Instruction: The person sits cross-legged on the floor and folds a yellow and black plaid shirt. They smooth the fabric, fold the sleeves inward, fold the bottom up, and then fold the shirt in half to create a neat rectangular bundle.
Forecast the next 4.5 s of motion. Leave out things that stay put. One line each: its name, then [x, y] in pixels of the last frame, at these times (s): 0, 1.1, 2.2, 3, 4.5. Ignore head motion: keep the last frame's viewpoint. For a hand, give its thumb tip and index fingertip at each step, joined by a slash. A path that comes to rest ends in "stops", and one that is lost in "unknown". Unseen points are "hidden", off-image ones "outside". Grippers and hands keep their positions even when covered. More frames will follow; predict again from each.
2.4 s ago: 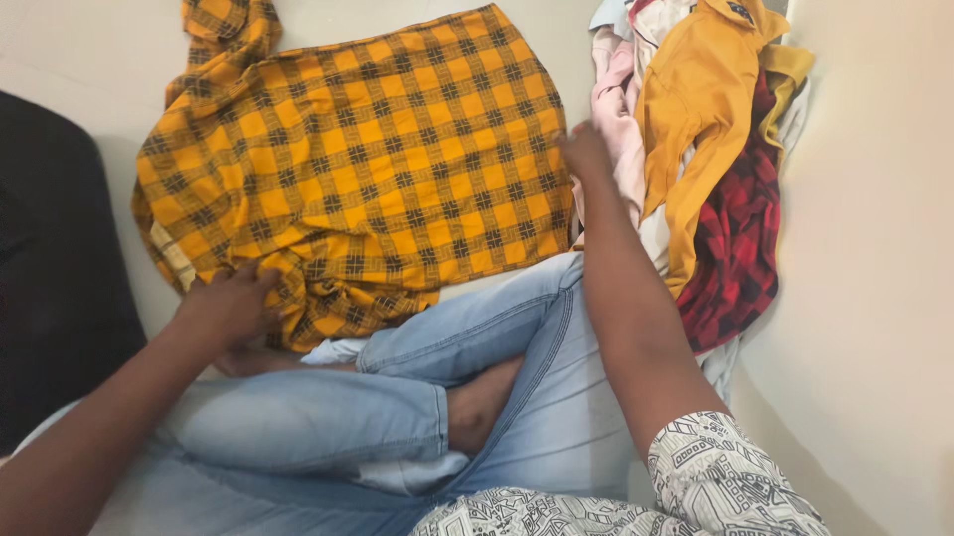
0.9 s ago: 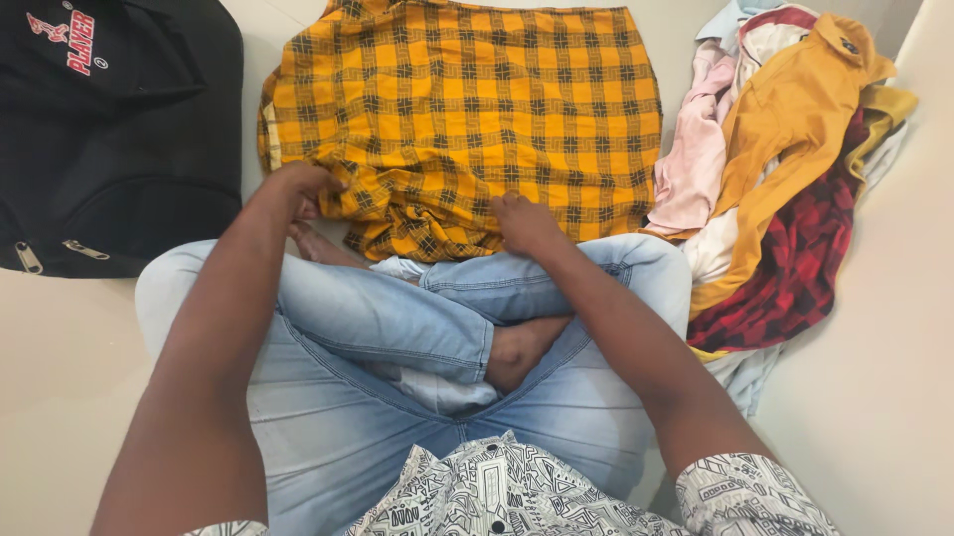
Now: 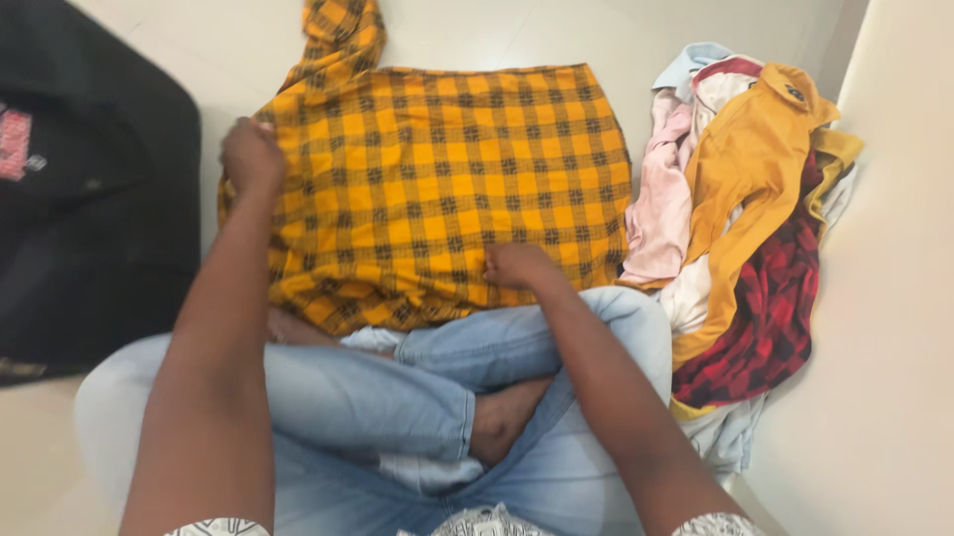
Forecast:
yellow and black plaid shirt: [429, 191] [416, 183] [414, 179] [410, 178] [411, 168]
left hand: [265, 122]/[259, 131] [380, 110]/[354, 81] [298, 264]/[229, 250] [264, 251]/[294, 232] [252, 278]/[263, 264]
right hand: [486, 274]/[493, 264] [476, 275]/[484, 258] [482, 299]/[478, 270] [465, 277]/[450, 264] [615, 243]/[601, 244]

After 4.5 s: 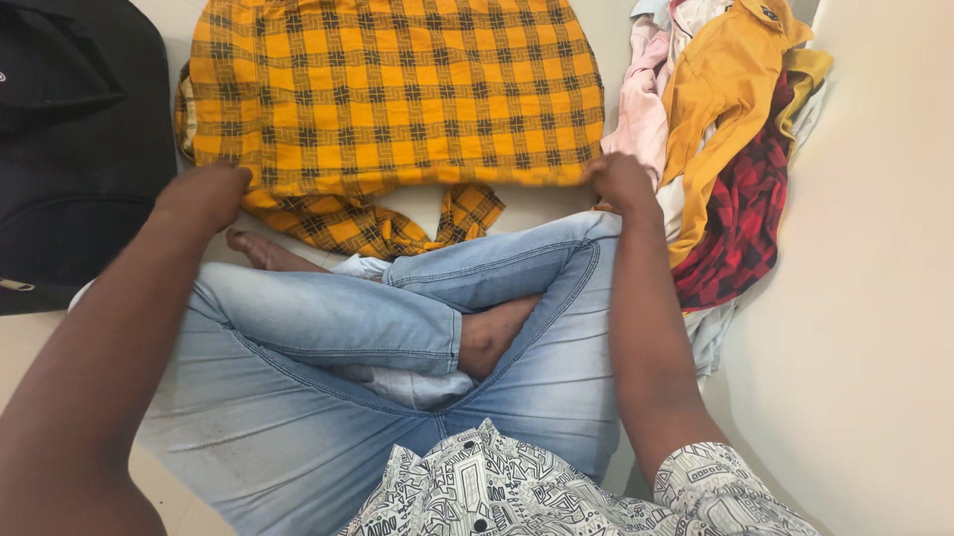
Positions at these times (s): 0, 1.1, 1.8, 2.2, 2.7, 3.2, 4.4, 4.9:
yellow and black plaid shirt: [395, 89] [393, 91] [394, 93] [383, 101] [387, 103] [385, 107] [401, 101] [401, 95]
left hand: [233, 203]/[244, 190] [235, 165]/[236, 140] [242, 149]/[239, 141] [236, 144]/[231, 156] [234, 190]/[223, 172] [209, 207]/[193, 182] [200, 179]/[208, 174] [223, 153]/[210, 158]
right hand: [599, 175]/[585, 177] [500, 149]/[492, 132] [550, 82]/[550, 74] [593, 147]/[595, 148] [590, 137]/[594, 131] [589, 164]/[593, 155] [606, 138]/[611, 135] [575, 136]/[582, 141]

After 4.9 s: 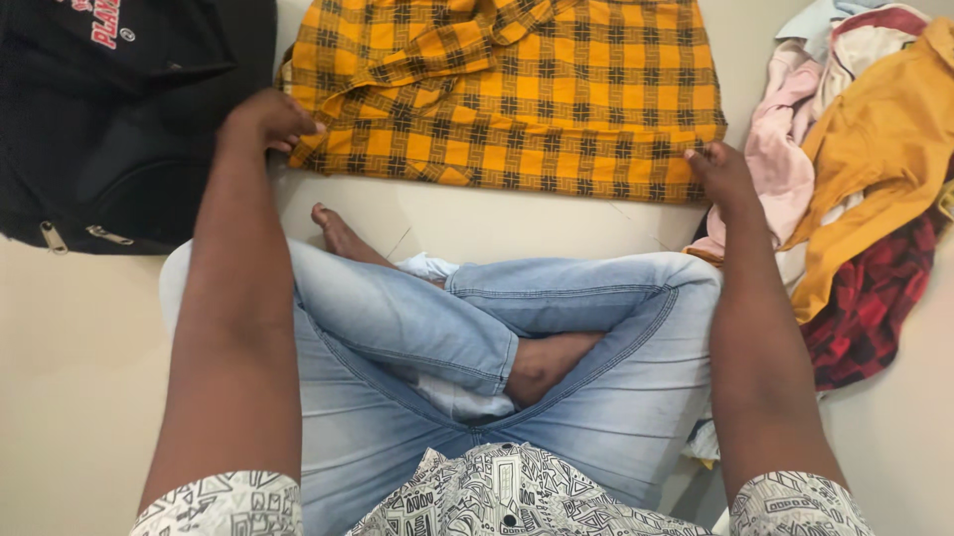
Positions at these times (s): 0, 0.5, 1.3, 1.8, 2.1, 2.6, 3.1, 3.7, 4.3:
yellow and black plaid shirt: [504, 89] [501, 96] [490, 98] [486, 96] [490, 91] [503, 99] [497, 97] [497, 94] [511, 99]
left hand: [321, 127]/[309, 130] [306, 161]/[306, 146] [332, 135]/[309, 119] [392, 184]/[352, 131] [393, 188]/[354, 118] [332, 139]/[320, 139] [326, 165]/[307, 157] [525, 51]/[522, 14] [567, 28]/[566, 26]
right hand: [687, 157]/[693, 162] [684, 175]/[694, 161] [683, 130]/[694, 113] [583, 182]/[584, 136] [671, 171]/[678, 133] [619, 172]/[628, 167] [573, 198]/[590, 206] [565, 172]/[579, 171] [591, 121]/[614, 99]

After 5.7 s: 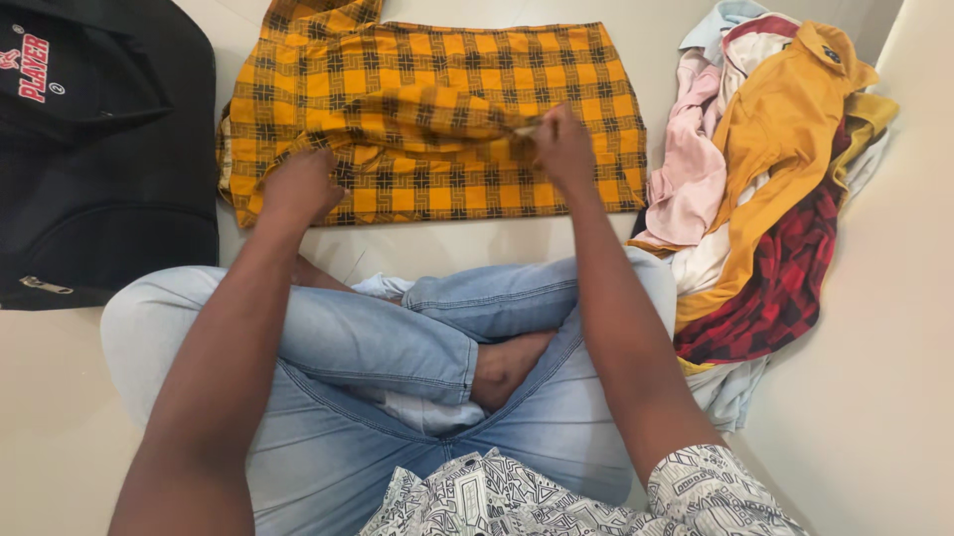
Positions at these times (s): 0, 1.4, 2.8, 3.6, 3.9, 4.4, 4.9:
left hand: [346, 195]/[330, 167] [329, 193]/[329, 147] [293, 211]/[279, 199] [333, 145]/[289, 126] [326, 143]/[282, 127] [437, 143]/[415, 112] [399, 156]/[363, 123]
right hand: [543, 126]/[541, 131] [609, 159]/[615, 152] [623, 162]/[640, 148] [557, 201]/[581, 181] [559, 200]/[583, 179] [542, 187]/[568, 177] [542, 196]/[568, 181]

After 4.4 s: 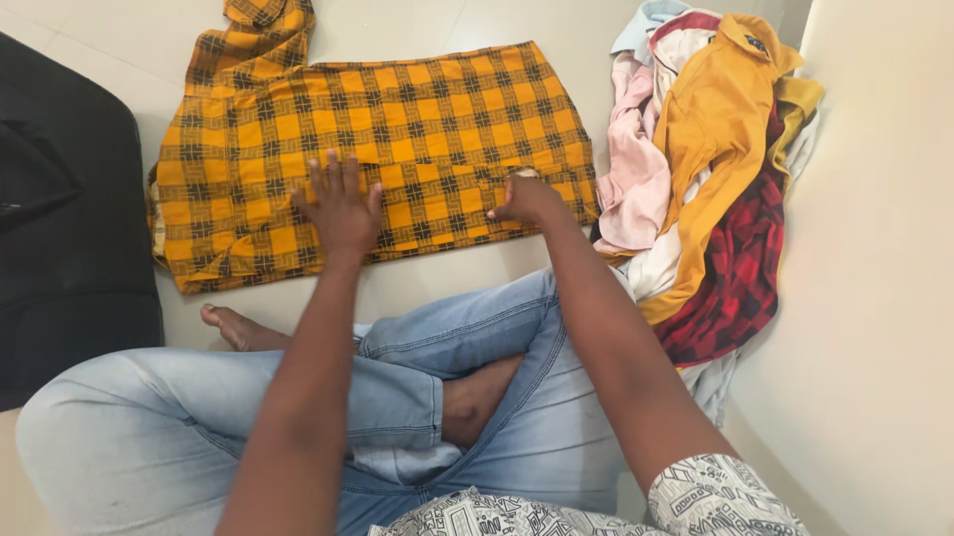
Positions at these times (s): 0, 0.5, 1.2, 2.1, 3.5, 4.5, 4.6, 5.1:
yellow and black plaid shirt: [373, 161] [376, 163] [371, 167] [380, 172] [378, 182] [391, 203] stops
left hand: [376, 187]/[349, 158] [339, 205]/[298, 176] [336, 204]/[296, 177] [343, 217]/[302, 186] [219, 106]/[209, 104] [198, 164]/[201, 152] [199, 169]/[206, 148] [206, 183]/[189, 160]
right hand: [490, 216]/[514, 202] [491, 224]/[515, 206] [605, 187]/[601, 196] [518, 217]/[540, 199] [537, 75]/[535, 57] [557, 171]/[561, 163] [561, 166]/[564, 160] [563, 164]/[560, 161]

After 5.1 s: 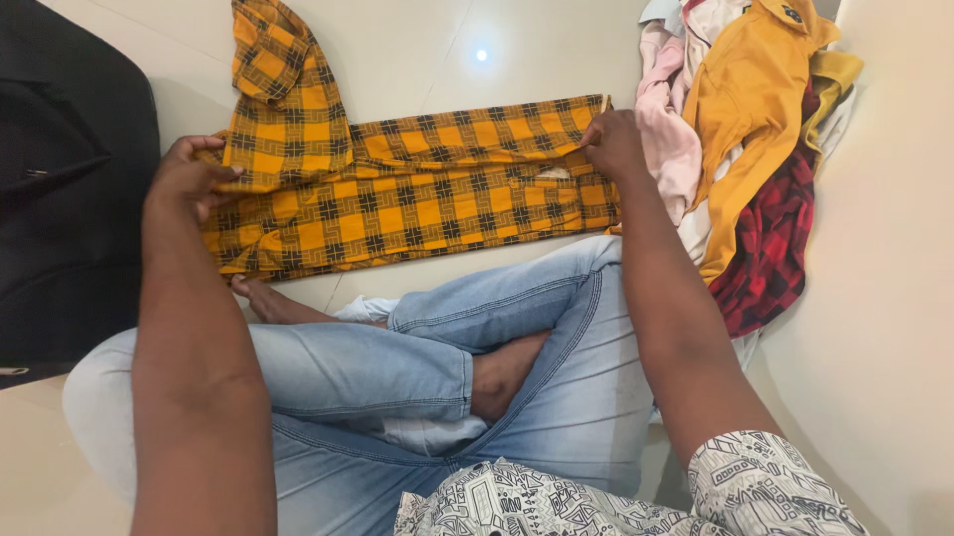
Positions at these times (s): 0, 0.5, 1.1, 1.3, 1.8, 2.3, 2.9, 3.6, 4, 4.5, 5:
yellow and black plaid shirt: [410, 189] [410, 189] [401, 183] [400, 179] [400, 182] [408, 182] [399, 179] [410, 174] [405, 168] [402, 175] [408, 181]
left hand: [234, 165]/[217, 142] [197, 136]/[186, 138] [375, 173]/[342, 134] [374, 169]/[343, 129] [373, 169]/[340, 128] [339, 151]/[289, 115] [297, 70]/[285, 22] [354, 204]/[370, 178] [404, 254]/[397, 249] [264, 185]/[239, 179] [250, 179]/[221, 175]
right hand: [590, 146]/[587, 143] [591, 126]/[596, 125] [448, 139]/[460, 95] [472, 146]/[479, 103] [567, 124]/[584, 91] [483, 188]/[500, 168] [454, 176]/[467, 152] [391, 205]/[416, 140] [403, 229]/[387, 202] [388, 230]/[386, 218] [488, 182]/[485, 174]

